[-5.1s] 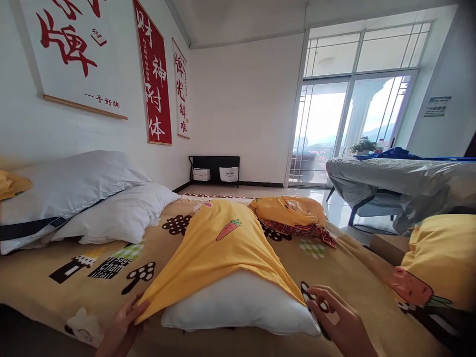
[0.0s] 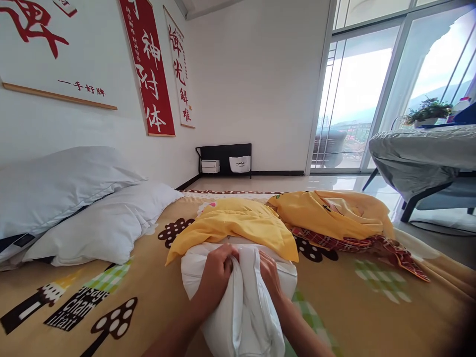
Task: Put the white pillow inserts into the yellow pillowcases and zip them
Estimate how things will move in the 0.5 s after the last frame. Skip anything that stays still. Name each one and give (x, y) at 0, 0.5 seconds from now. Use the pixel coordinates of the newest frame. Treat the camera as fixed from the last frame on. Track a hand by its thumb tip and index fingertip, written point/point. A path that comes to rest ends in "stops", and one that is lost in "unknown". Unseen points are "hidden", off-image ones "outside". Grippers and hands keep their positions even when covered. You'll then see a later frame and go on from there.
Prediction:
left hand: (232, 261)/(236, 265) (231, 244)/(243, 258)
right hand: (239, 258)/(237, 270) (236, 268)/(236, 276)

